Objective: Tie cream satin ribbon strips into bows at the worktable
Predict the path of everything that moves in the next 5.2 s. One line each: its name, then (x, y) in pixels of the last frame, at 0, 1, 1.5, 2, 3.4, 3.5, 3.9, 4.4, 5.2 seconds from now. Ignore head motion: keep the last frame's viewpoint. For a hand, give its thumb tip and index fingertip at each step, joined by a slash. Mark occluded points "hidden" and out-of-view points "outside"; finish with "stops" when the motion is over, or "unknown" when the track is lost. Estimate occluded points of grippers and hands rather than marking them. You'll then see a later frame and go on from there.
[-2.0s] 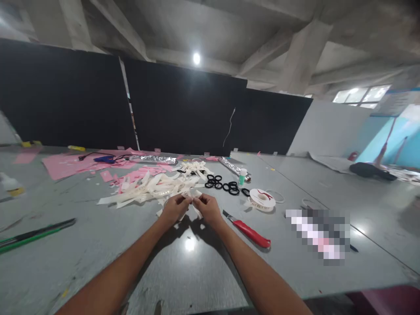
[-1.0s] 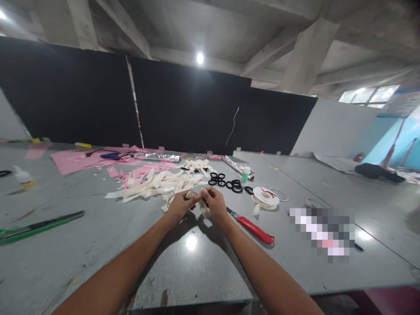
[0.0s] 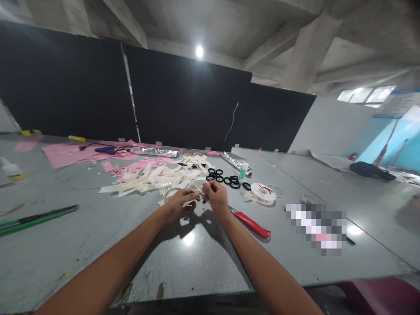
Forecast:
cream satin ribbon bow: (198, 194) (212, 191) (195, 197) (194, 209) (198, 210) (198, 210) (198, 210) (197, 210) (197, 213)
left hand: (200, 193)/(198, 198) (194, 197)/(200, 193) (197, 189)/(195, 193) (196, 188)/(196, 198) (196, 211)/(197, 207) (197, 212)/(197, 207) (196, 211)/(195, 207) (193, 209)/(197, 207) (196, 210)/(197, 205)
right hand: (205, 183)/(204, 187) (212, 179)/(210, 189) (208, 182)/(199, 183) (199, 190)/(201, 191) (204, 207)/(198, 204) (203, 207)/(198, 204) (196, 212)/(195, 206) (200, 215)/(195, 209) (197, 207)/(201, 209)

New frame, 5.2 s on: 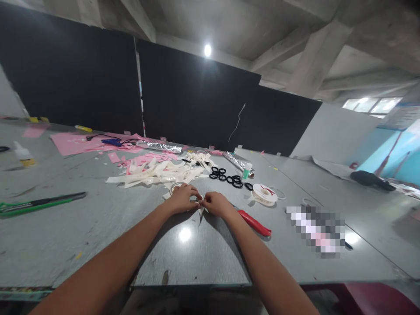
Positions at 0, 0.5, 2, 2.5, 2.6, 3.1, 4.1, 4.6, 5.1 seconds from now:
thin wire coil: (177, 187) (177, 187) (177, 187) (177, 187) (177, 187) (177, 187) (182, 189) (184, 189) (202, 183)
left hand: (200, 205)/(201, 200) (200, 206)/(201, 199) (196, 206)/(196, 201) (196, 205)/(198, 201) (195, 204)/(197, 201) (196, 207)/(198, 200) (195, 200)/(200, 189) (186, 196)/(184, 195) (201, 190)/(200, 189)
right hand: (201, 202)/(204, 205) (203, 207)/(206, 210) (203, 210)/(201, 211) (205, 206)/(199, 206) (204, 206)/(199, 206) (208, 206)/(201, 208) (207, 204)/(199, 205) (207, 197)/(201, 196) (207, 189)/(209, 174)

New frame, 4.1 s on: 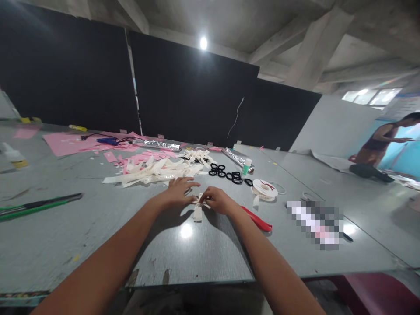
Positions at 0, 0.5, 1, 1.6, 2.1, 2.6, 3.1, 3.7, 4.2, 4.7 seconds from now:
thin wire coil: (180, 186) (182, 187) (201, 180) (195, 178) (199, 181) (191, 176) (195, 177) (188, 180) (181, 183) (181, 183)
left hand: (194, 197)/(199, 186) (185, 194)/(183, 193) (200, 187)/(199, 187) (201, 192)/(202, 192) (203, 192)/(206, 182) (201, 185)/(202, 181) (202, 184)/(202, 190) (197, 193)/(195, 191) (197, 197)/(197, 197) (196, 198)/(197, 198)
right hand: (207, 201)/(199, 202) (207, 194)/(200, 194) (206, 186)/(208, 171) (205, 187)/(205, 176) (204, 187)/(205, 175) (207, 183)/(206, 178) (208, 179)/(206, 183) (207, 189)/(206, 182) (204, 195)/(200, 190) (202, 199)/(202, 193)

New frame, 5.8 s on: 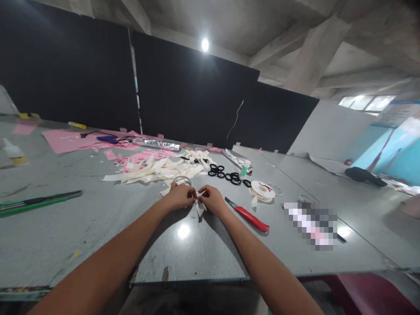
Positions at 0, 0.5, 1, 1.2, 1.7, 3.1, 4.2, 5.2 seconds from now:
cream satin ribbon bow: (199, 205) (199, 204) (200, 203) (199, 203) (200, 190) (197, 193) (201, 187) (202, 190)
left hand: (194, 199)/(195, 199) (197, 200)/(194, 200) (198, 200)/(194, 199) (197, 197)/(195, 197) (203, 188)/(200, 191) stops
right hand: (200, 198)/(199, 193) (200, 198)/(201, 194) (201, 196)/(203, 196) (201, 195)/(202, 196) (205, 185)/(203, 188) (201, 186)/(203, 189) (204, 185)/(204, 188) (204, 186)/(201, 185)

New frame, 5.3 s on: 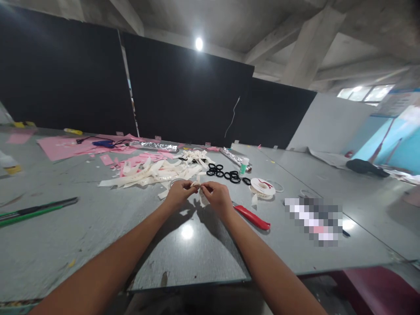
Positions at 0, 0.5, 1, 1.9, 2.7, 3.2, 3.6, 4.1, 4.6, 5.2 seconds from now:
cream satin ribbon bow: (199, 191) (198, 193) (199, 193) (200, 194) (201, 190) (201, 189) (199, 187) (199, 184) stops

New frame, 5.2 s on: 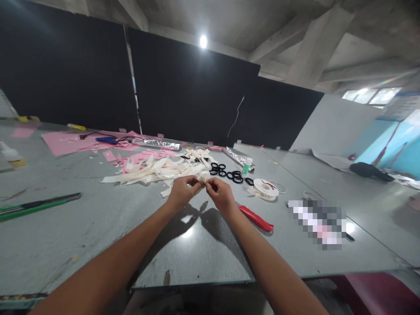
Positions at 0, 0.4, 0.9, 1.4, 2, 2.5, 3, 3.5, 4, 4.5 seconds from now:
right hand: (206, 184)/(204, 186) (206, 186)/(203, 187) (211, 180)/(213, 171) (208, 181)/(207, 177) (207, 183)/(206, 187) stops

